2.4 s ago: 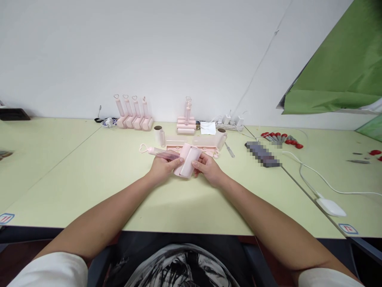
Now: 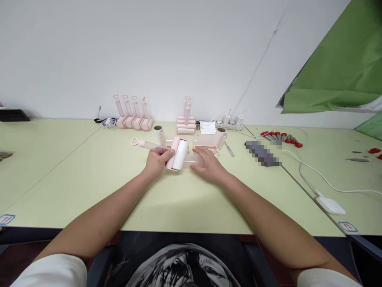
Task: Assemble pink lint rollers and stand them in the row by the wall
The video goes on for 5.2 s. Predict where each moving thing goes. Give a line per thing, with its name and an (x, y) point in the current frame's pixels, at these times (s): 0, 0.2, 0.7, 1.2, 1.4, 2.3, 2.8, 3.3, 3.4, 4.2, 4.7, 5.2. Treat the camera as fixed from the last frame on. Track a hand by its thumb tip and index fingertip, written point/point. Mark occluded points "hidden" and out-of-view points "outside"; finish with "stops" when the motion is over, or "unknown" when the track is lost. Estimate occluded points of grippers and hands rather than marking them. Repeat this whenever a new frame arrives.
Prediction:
white lint paper roll: (180, 155) (186, 161) (205, 164) (212, 159) (213, 159) (199, 168) (199, 171) (196, 168) (197, 168) (191, 178) stops
pink U-shaped roller frame: (173, 152) (178, 159) (197, 163) (204, 158) (205, 159) (191, 168) (192, 170) (190, 167) (190, 167) (191, 191) stops
clear pink handle tube: (156, 147) (162, 151) (180, 157) (188, 158) (188, 158) hidden hidden hidden (173, 179) (182, 214) (188, 217) (181, 209)
pink heart-shaped handle cap: (137, 142) (144, 144) (159, 154) (170, 157) (170, 157) hidden hidden hidden (157, 182) (171, 246) (181, 251) (169, 230)
left hand: (175, 151)/(173, 155) (181, 157)/(178, 160) (177, 158)/(179, 154) (178, 161)/(177, 157) (177, 162)/(178, 156) (188, 170)/(186, 162) (190, 173)/(183, 177) (193, 168)/(195, 161) (193, 169)/(194, 161) (185, 177)/(179, 174) (188, 176)/(181, 176) (187, 169)/(184, 174)
right hand: (191, 166)/(191, 151) (193, 162)/(195, 145) (203, 153)/(206, 145) (209, 149)/(211, 142) (210, 148)/(211, 142) (192, 163)/(196, 152) (190, 166)/(194, 152) (187, 172)/(189, 158) (187, 173)/(189, 158) (183, 181)/(182, 171) (185, 180)/(181, 175) (185, 175)/(181, 170)

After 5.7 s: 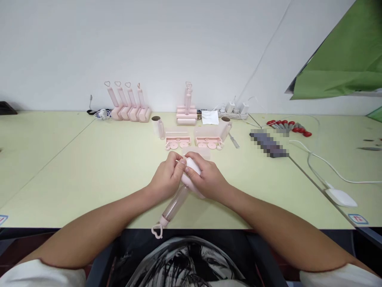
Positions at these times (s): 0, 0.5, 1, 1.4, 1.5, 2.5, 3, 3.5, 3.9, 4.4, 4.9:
white lint paper roll: (193, 169) (201, 164) (207, 160) (209, 155) (209, 155) (196, 169) (196, 171) stops
pink U-shaped roller frame: (190, 184) (193, 183) (169, 161) (164, 180) (161, 192) stops
clear pink handle tube: (175, 203) (175, 201) (153, 176) (149, 178) (151, 182) stops
pink heart-shaped handle cap: (159, 229) (159, 226) (137, 195) (133, 191) (132, 190) (123, 180) stops
left hand: (184, 160)/(182, 164) (183, 157)/(180, 164) (164, 140)/(163, 145) (175, 161)/(173, 165) (176, 163)/(172, 167) (185, 171)/(190, 166) (183, 174)/(190, 165) (182, 178)/(191, 169) (181, 179)/(190, 171) (181, 178)/(189, 171) (179, 176)/(188, 169)
right hand: (186, 167)/(184, 157) (194, 155)/(194, 148) (203, 144)/(201, 143) (208, 140)/(205, 139) (207, 140)/(204, 139) (189, 176)/(186, 169) (189, 178)/(186, 170) (190, 181)/(185, 172) (190, 183)/(186, 173) (190, 183)/(185, 173) (188, 180)/(184, 171)

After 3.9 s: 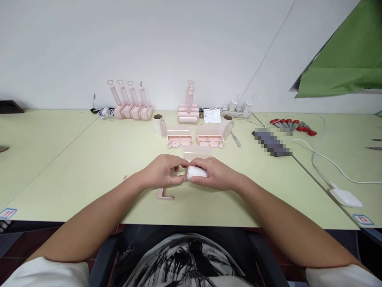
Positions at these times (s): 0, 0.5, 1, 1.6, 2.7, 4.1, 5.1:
white lint paper roll: (198, 172) (197, 172) (196, 170) (196, 170) (212, 157) (192, 146) (178, 136)
round pink end disc: hidden hidden hidden hidden hidden (208, 151) (202, 166)
left hand: (182, 177)/(191, 169) (182, 176)/(191, 169) (180, 174)/(189, 167) (181, 176)/(185, 167) (199, 169)/(195, 157) (179, 142)/(174, 147) (164, 134)/(162, 139)
right hand: (191, 180)/(187, 171) (191, 181)/(186, 171) (190, 178)/(185, 169) (189, 179)/(185, 169) (202, 153)/(202, 152) (206, 149)/(200, 144) (206, 172)/(200, 169)

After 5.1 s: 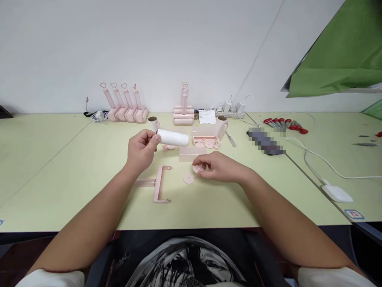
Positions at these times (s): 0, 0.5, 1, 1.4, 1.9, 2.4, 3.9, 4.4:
white lint paper roll: (173, 138) (168, 148) (171, 149) (172, 149) (173, 149) (172, 149) (172, 145) (172, 145)
pink U-shaped roller frame: (159, 184) (159, 184) (159, 184) (159, 184) (159, 184) (159, 184) (197, 159) (196, 170)
clear pink handle tube: (145, 183) (145, 183) (145, 183) (145, 183) (145, 183) (145, 183) (180, 159) (177, 169)
round pink end disc: (189, 178) (189, 178) (189, 178) (189, 178) (187, 175) (188, 168) hidden hidden
left hand: (158, 137)/(156, 142) (159, 141)/(158, 145) (168, 146)/(167, 150) (171, 146)/(170, 148) (169, 146)/(171, 144) (170, 150)/(171, 145) (182, 168)/(182, 159) (184, 178)/(181, 169)
right hand: (202, 174)/(195, 170) (200, 178)/(196, 177) (201, 176)/(198, 176) (199, 177)/(199, 177) (184, 215)/(180, 184) (181, 208)/(177, 179) (192, 158)/(189, 159) (195, 166)/(184, 166)

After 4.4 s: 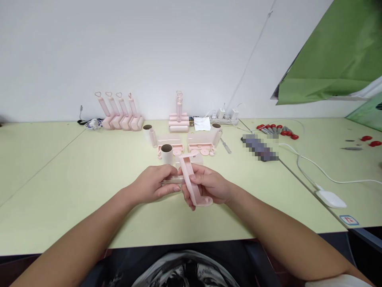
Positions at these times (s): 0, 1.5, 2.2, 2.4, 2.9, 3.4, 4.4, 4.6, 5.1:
pink U-shaped roller frame: (190, 181) (191, 178) (190, 180) (190, 182) (190, 182) (191, 185) (210, 163) (213, 158) (202, 158)
clear pink handle tube: (171, 180) (171, 180) (172, 181) (173, 182) (173, 183) (173, 185) (168, 172) (167, 171) (177, 179)
left hand: (180, 188)/(177, 177) (182, 186)/(176, 180) (181, 189)/(178, 183) (182, 190)/(177, 185) (182, 192)/(178, 184) (181, 194)/(178, 184) (173, 178)/(167, 176) (172, 176)/(165, 175) (181, 187)/(182, 178)
right hand: (190, 176)/(179, 175) (187, 176)/(183, 180) (188, 176)/(180, 178) (188, 180)/(178, 179) (188, 182)/(180, 182) (189, 184)/(180, 185) (206, 159)/(199, 159) (207, 151)/(208, 155) (203, 163)/(204, 163)

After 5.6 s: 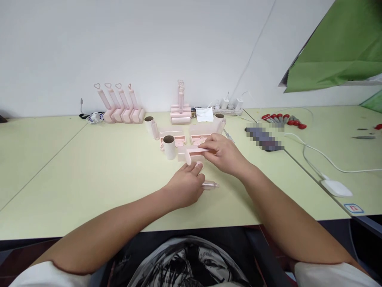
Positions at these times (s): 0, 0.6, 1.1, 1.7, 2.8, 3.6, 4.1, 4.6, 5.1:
pink U-shaped roller frame: (197, 152) (190, 161) (192, 161) stops
clear pink handle tube: (206, 185) (210, 197) (211, 197) (208, 191) (202, 150) (215, 157) (240, 135) (226, 137) (202, 147)
pink heart-shaped handle cap: hidden hidden hidden hidden (182, 160) (189, 166) (168, 148) (171, 166) (178, 175)
left hand: (201, 185)/(201, 180) (205, 199)/(202, 191) (205, 199)/(203, 190) (204, 195)/(200, 185) (191, 163)/(188, 157) (192, 160)/(182, 178) (168, 136)/(162, 162) (174, 169)/(166, 173) (183, 182)/(174, 179)
right hand: (205, 151)/(197, 149) (196, 158)/(193, 160) (197, 160)/(196, 162) (200, 153)/(197, 155) (207, 144)/(205, 146) (203, 157)/(198, 158) (240, 122)/(231, 131) (215, 135)/(221, 135) (196, 153)/(198, 147)

